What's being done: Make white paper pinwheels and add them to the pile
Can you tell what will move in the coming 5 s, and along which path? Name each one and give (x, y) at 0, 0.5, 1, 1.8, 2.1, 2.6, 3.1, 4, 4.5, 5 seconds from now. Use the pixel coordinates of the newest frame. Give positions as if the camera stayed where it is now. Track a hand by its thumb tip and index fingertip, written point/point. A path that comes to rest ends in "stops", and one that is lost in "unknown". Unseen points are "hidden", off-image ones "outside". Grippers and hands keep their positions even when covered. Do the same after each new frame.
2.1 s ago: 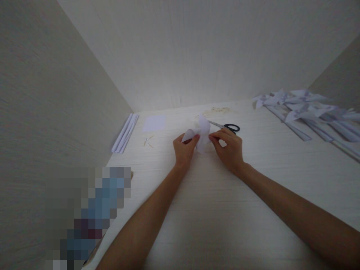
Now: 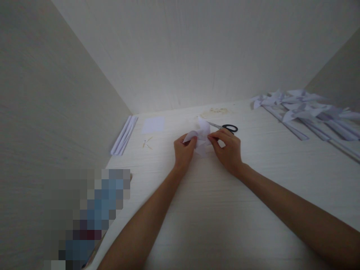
left hand: (197, 137)/(197, 140) (198, 139)/(188, 130) (197, 139)/(194, 131) (198, 138)/(200, 135) (198, 136)/(199, 137) (198, 135)/(200, 138) (198, 137)/(201, 140) stops

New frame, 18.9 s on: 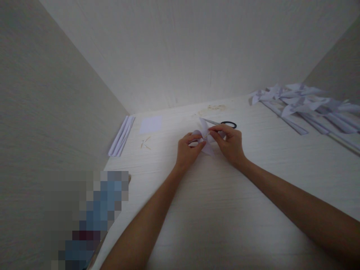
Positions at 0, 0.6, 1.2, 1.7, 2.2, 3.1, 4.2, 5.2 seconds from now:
left hand: (205, 142)/(205, 138) (205, 142)/(205, 138) (205, 142)/(204, 138) (201, 140)/(203, 139) (200, 139)/(202, 138) (200, 140)/(202, 138) (198, 139)/(198, 138) (197, 139)/(199, 138)
right hand: (212, 132)/(209, 132) (209, 133)/(210, 135) (207, 134)/(208, 136) (209, 134)/(208, 134) (210, 133)/(208, 134) (206, 136)/(206, 137) (205, 137)/(204, 139) (205, 138)/(204, 140)

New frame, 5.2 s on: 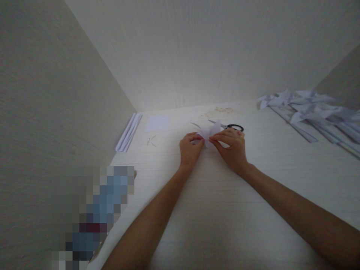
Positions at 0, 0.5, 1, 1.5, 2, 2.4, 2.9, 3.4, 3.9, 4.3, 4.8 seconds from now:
white paper pinwheel head: (206, 135) (207, 135) (207, 136) (207, 135) (207, 135) (208, 134) (209, 139) (210, 143) (211, 147) stops
left hand: (203, 140)/(205, 139) (202, 139)/(205, 140) (203, 140)/(204, 140) (202, 140)/(205, 140) (203, 140)/(204, 140) (204, 141)/(203, 135) (208, 143)/(207, 138) (208, 142)/(211, 140) (211, 145)/(212, 144) (208, 144)/(212, 144) (211, 146)/(211, 145)
right hand: (211, 139)/(209, 141) (211, 139)/(210, 140) (211, 139)/(210, 141) (212, 138)/(210, 140) (211, 138)/(210, 141) (215, 135)/(214, 135) (215, 135)/(213, 135) (216, 134)/(215, 132) (215, 134)/(214, 135) stops

